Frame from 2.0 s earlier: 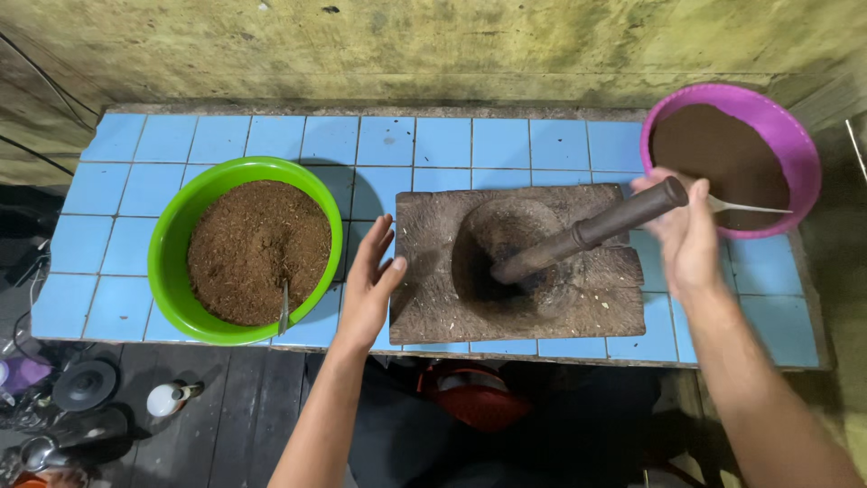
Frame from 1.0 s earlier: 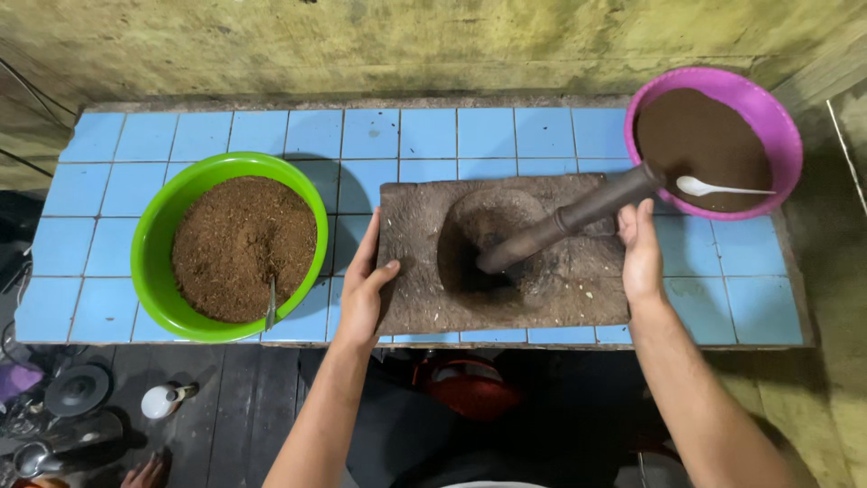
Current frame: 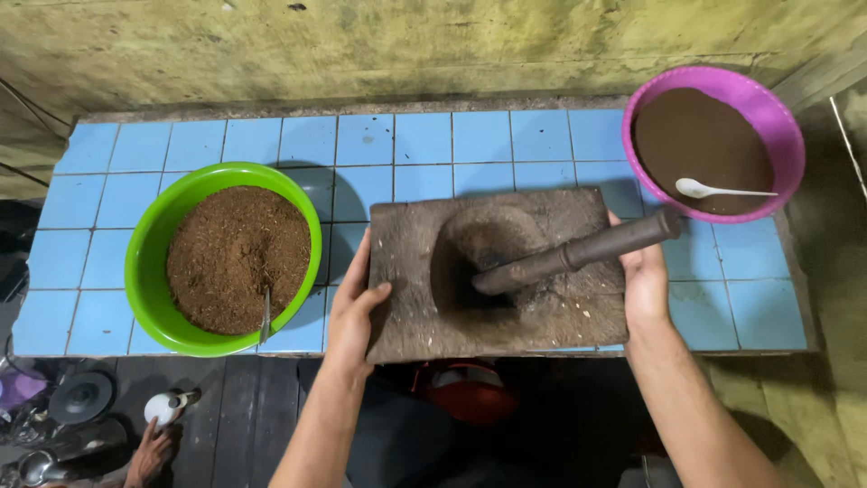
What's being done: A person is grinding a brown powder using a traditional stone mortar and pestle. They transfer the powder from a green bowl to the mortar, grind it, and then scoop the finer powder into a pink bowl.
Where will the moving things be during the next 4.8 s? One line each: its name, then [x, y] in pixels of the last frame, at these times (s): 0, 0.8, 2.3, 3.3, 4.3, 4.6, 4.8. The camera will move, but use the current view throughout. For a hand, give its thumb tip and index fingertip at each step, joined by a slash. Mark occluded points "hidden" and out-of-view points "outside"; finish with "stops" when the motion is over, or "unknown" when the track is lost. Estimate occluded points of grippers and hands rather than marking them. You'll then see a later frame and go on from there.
rectangular stone mortar: [493, 275] [491, 285] [492, 279] [472, 284] stops
green plastic bowl: [224, 259] [224, 259] [224, 259] [224, 259] [214, 259] [221, 262] [246, 272]
left hand: [391, 290]/[371, 231] [388, 293]/[369, 240] [384, 293]/[367, 237] [219, 305]/[229, 307] [243, 348]/[236, 337] [240, 351]/[239, 347] [265, 358]/[259, 360]
right hand: [650, 229]/[617, 205] [645, 248]/[611, 226] [640, 233]/[621, 213] [486, 319]/[471, 263] [285, 196]/[294, 190] [295, 201]/[296, 199] [318, 206]/[322, 199]

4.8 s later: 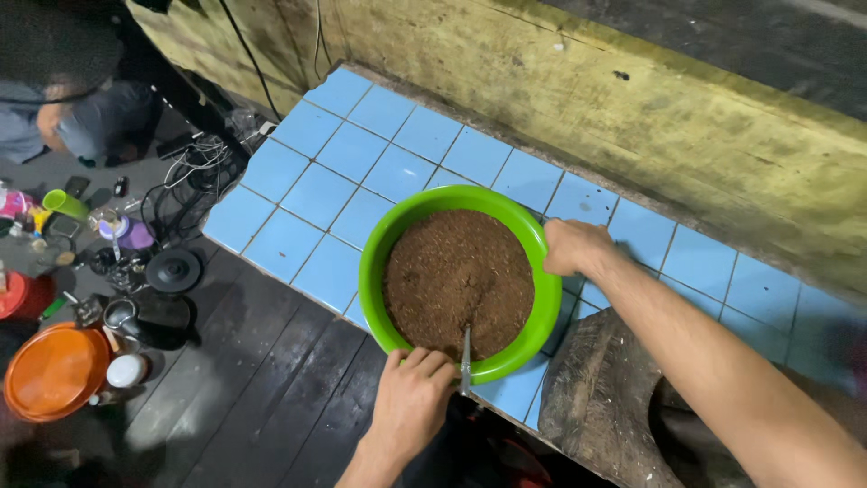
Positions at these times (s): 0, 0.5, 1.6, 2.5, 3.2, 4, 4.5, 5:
metal spoon: [466, 354] [476, 352] [483, 304] [474, 294] [504, 279] [503, 250] [495, 217] [495, 277]
left hand: [454, 382]/[449, 380] [472, 382]/[474, 365] [463, 325]/[482, 317] [462, 298]/[475, 291] [404, 274]/[395, 249] [390, 274]/[389, 242] stops
right hand: [556, 261]/[557, 254] [575, 269]/[571, 264] [574, 269]/[568, 268] [575, 269]/[568, 267] [542, 268]/[542, 266] [523, 265]/[530, 264] [521, 227]/[520, 224] [523, 280]/[520, 275]

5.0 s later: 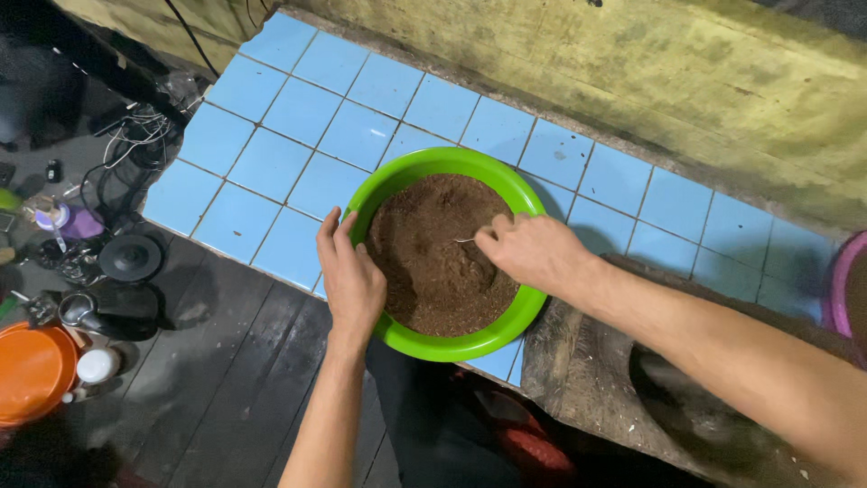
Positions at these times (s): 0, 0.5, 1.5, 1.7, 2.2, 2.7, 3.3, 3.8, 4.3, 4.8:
metal spoon: [469, 240] [435, 285] hidden hidden [495, 233] [496, 235] [498, 237] [493, 257] [487, 278] [499, 296]
left hand: [359, 247]/[353, 215] [357, 248]/[354, 215] [364, 247]/[356, 217] [367, 247]/[358, 218] [366, 248]/[359, 218] [368, 247]/[360, 218] [370, 248]/[360, 219] [369, 248]/[360, 219] [370, 251]/[360, 221] [400, 261]/[393, 239]
right hand: [498, 242]/[495, 236] [464, 289]/[465, 285] [529, 260]/[536, 268] [515, 268]/[524, 273] [524, 245]/[530, 253] [524, 277]/[533, 275] [518, 258]/[527, 268] [529, 266]/[536, 274] [503, 278]/[508, 285] [506, 296]/[505, 311]

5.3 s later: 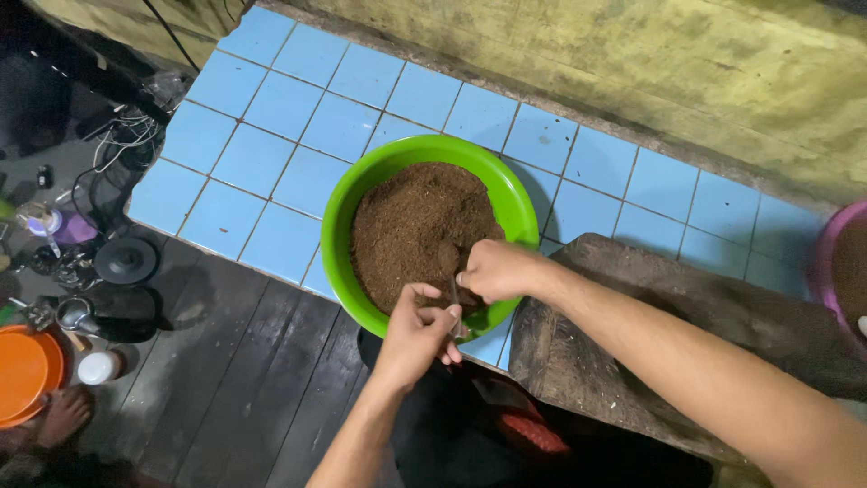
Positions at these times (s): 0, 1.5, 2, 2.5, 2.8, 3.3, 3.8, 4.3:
metal spoon: [455, 293] [439, 238] [409, 236] [399, 239] [380, 221] [406, 238] [394, 238] [414, 227]
left hand: [456, 311]/[440, 295] [427, 233]/[434, 228] [378, 224]/[386, 214] [363, 223]/[371, 213] [348, 211]/[361, 200] [377, 227]/[385, 221] [359, 222]/[369, 214] [378, 199]/[392, 192]
right hand: [461, 275]/[476, 298] [500, 204]/[500, 196] [518, 194]/[516, 188] [535, 195]/[531, 189] [534, 196]/[529, 190] [537, 198]/[533, 190] [533, 194]/[528, 187] [682, 207]/[674, 187]

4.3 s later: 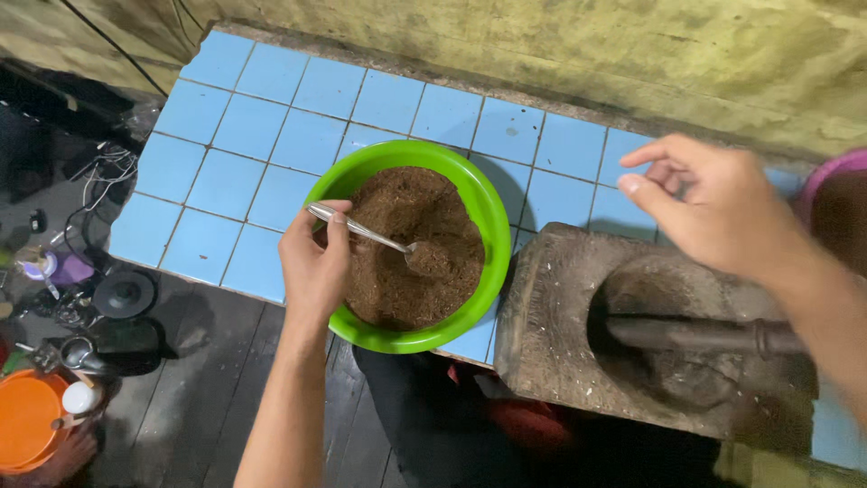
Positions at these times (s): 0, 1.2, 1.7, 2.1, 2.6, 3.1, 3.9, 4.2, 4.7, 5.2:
long dark pestle: [745, 338] [732, 332] [717, 335] [712, 343] [694, 335] [686, 348] [700, 310] [709, 321] stops
metal spoon: [377, 237] [678, 338] [681, 312] [669, 308] [655, 300] [660, 294] [671, 305] [590, 278] [362, 285] [391, 285]
left hand: [337, 214]/[352, 206] [670, 333]/[687, 321] [653, 324]/[672, 311] [639, 309]/[662, 300] [632, 305]/[652, 291] [634, 301]/[656, 289] [635, 294]/[648, 287] [538, 264]/[548, 254] [329, 276]/[342, 266] [374, 274]/[383, 262]
right hand: [632, 190]/[624, 171] [865, 337]/outside outside outside outside outside outside outside [599, 173]/[596, 175] [585, 183]/[580, 192]

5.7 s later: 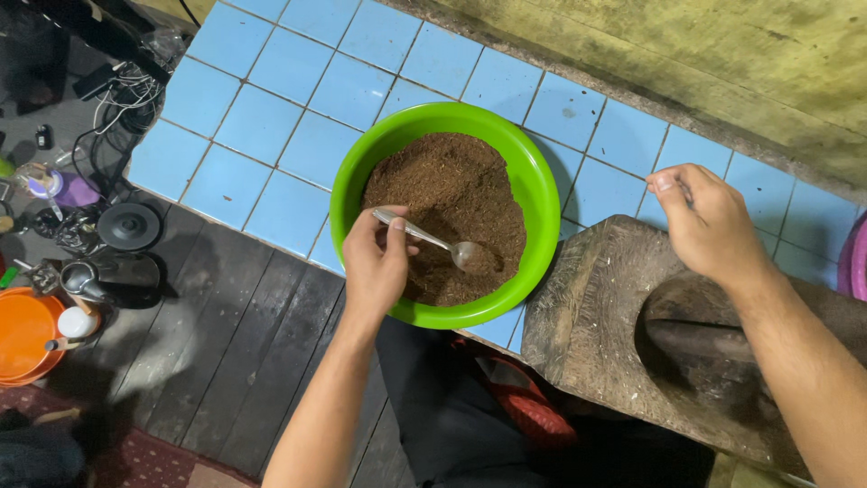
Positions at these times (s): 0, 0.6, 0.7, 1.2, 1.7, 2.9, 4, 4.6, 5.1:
long dark pestle: [725, 343] [725, 343] [725, 343] [725, 343] [723, 320] [827, 335] stops
metal spoon: [429, 239] [445, 231] [461, 231] [723, 296] [770, 354] [415, 252] [525, 190] [536, 190] [536, 190]
left hand: [397, 219]/[407, 212] [408, 203]/[420, 195] [418, 197]/[433, 187] [715, 256]/[718, 260] [741, 364]/[781, 370] [381, 249]/[391, 235] [422, 240]/[393, 199] [433, 242]/[417, 209] [690, 251]/[708, 218]
right hand: [664, 177]/[650, 187] [679, 182]/[668, 185] [691, 188]/[679, 188] outside outside [793, 238]/[803, 230] [535, 158]/[537, 159] [568, 164]/[587, 131] outside

